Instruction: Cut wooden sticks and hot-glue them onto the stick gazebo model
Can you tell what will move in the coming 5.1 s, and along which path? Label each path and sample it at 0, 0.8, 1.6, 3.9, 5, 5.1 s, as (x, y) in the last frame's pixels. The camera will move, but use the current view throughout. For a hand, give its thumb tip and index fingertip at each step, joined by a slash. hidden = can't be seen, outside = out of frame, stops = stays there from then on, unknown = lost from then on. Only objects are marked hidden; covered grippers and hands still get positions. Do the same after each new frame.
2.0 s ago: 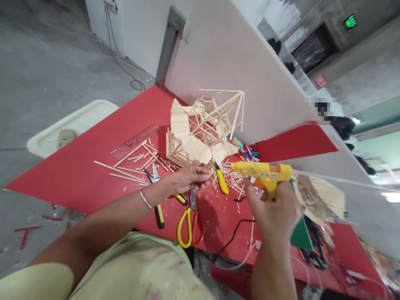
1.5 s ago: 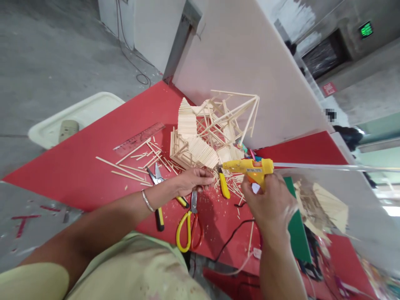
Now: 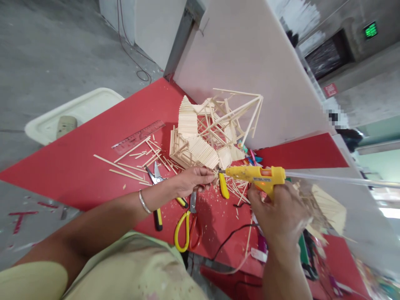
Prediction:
yellow hot glue gun: (261, 177) (263, 175) (253, 167) (240, 232) (238, 224) (238, 224)
right hand: (256, 186)/(267, 196) (258, 184)/(268, 196) (254, 177)/(263, 170) (237, 241)/(236, 242) (221, 180)/(217, 177) (222, 180)/(217, 177)

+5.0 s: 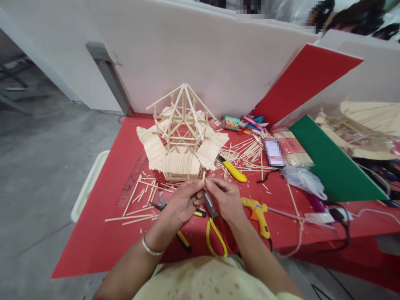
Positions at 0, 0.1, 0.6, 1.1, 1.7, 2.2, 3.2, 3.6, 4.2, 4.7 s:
short wooden stick piece: (204, 177) (203, 176) (202, 173) (201, 171) (200, 171) (202, 171) (199, 171) stops
left hand: (204, 183)/(205, 187) (204, 182)/(205, 186) (203, 180)/(206, 182) (202, 178)/(202, 181) (203, 179)/(202, 181) (203, 180)/(204, 181) (197, 183)/(197, 181) stops
right hand: (207, 183)/(203, 181) (207, 182)/(203, 180) (205, 178)/(203, 178) (202, 172)/(201, 174) (202, 171)/(202, 176) (205, 176)/(202, 173) (204, 181)/(201, 171) stops

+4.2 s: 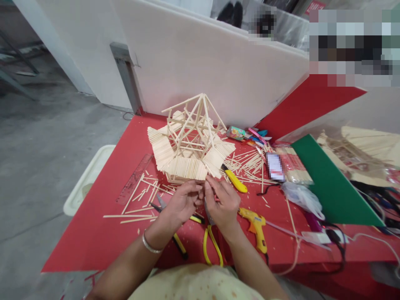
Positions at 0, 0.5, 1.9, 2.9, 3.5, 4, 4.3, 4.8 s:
left hand: (202, 189)/(203, 186) (202, 189)/(203, 184) (202, 190)/(204, 184) (201, 190)/(205, 184) (202, 190)/(205, 184) (210, 193)/(209, 198) (215, 207)/(211, 208) (217, 216)/(212, 215)
right hand: (208, 189)/(207, 176) (208, 188)/(206, 175) (208, 186)/(207, 174) (208, 188)/(206, 175) (211, 193)/(209, 185) (219, 210)/(216, 204) (223, 222)/(220, 216) (229, 238)/(226, 231)

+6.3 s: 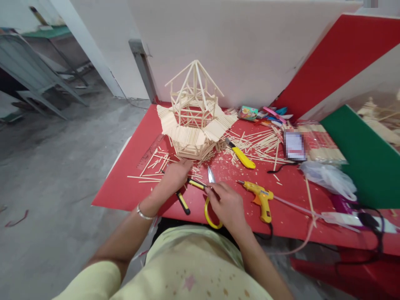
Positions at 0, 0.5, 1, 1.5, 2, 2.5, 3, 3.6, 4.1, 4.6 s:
scissors with yellow and red handles: (212, 193) (212, 193) (215, 194) (222, 196) (218, 194) (217, 192) (216, 196) (220, 203) (224, 208) (220, 195)
short wooden stick piece: hidden (196, 173) (205, 169) (201, 168) (205, 175) (208, 175) (209, 181) (213, 184) (217, 186) (208, 175)
left hand: (191, 170)/(193, 170) (198, 176)/(199, 173) (207, 172)/(207, 170) (203, 171)/(202, 169) (209, 177)/(211, 180) (212, 177)/(214, 178) (211, 182)/(212, 183) (215, 186)/(215, 184) (218, 189)/(217, 186) (209, 177)/(207, 177)
right hand: (208, 189)/(207, 183) (226, 178)/(222, 187) (217, 203)/(220, 191) (224, 205)/(230, 188) (215, 197)/(220, 181) (220, 198)/(219, 182) (219, 203)/(215, 187) (221, 207)/(217, 194) (223, 211)/(223, 201) (221, 201)/(227, 193)

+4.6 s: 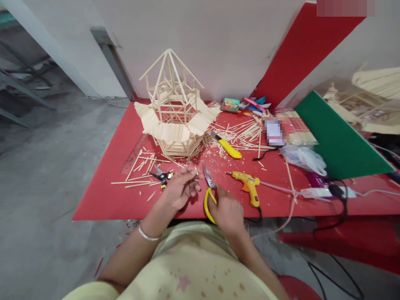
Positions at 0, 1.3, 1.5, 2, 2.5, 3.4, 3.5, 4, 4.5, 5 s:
short wooden stick piece: (196, 171) (195, 174) (198, 174) (197, 175) (195, 175) (196, 174) (196, 175) (195, 172) (188, 155) (192, 149)
left hand: (197, 172)/(195, 173) (196, 174)/(194, 178) (198, 175)/(194, 178) (199, 177)/(197, 180) (196, 175)/(196, 179) (198, 176)/(196, 177) (198, 176)/(196, 177) (195, 171)/(194, 173) (190, 159)/(189, 155) (190, 152)/(189, 154)
right hand: (212, 194)/(217, 185) (209, 194)/(212, 181) (208, 195)/(210, 182) (210, 194)/(213, 180) (210, 194)/(212, 180) (209, 194)/(211, 180) (208, 194)/(211, 180) (210, 195)/(215, 184) (213, 189)/(215, 189) (194, 152)/(192, 151)

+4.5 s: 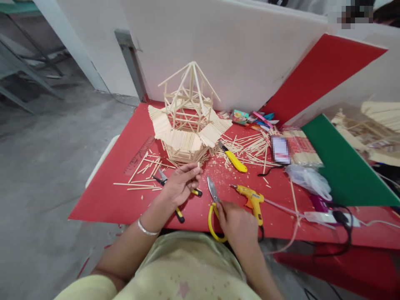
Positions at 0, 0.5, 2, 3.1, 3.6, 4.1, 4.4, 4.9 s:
yellow hot glue gun: (252, 198) (252, 198) (252, 198) (252, 198) (248, 192) (244, 131) (228, 123) (217, 125)
short wooden stick piece: (199, 166) (203, 160) (199, 145) (221, 175) (205, 159) (200, 153) stops
left hand: (200, 171)/(199, 166) (201, 163)/(198, 164) (198, 146)/(199, 150) (222, 178)/(223, 176) (204, 161)/(204, 166) (200, 156)/(200, 160) stops
right hand: (218, 203)/(219, 203) (205, 163)/(202, 162) (200, 145)/(201, 151) (225, 187)/(220, 179) (247, 201)/(251, 199) (232, 145)/(248, 134) (223, 134)/(230, 112) (219, 132)/(220, 112)

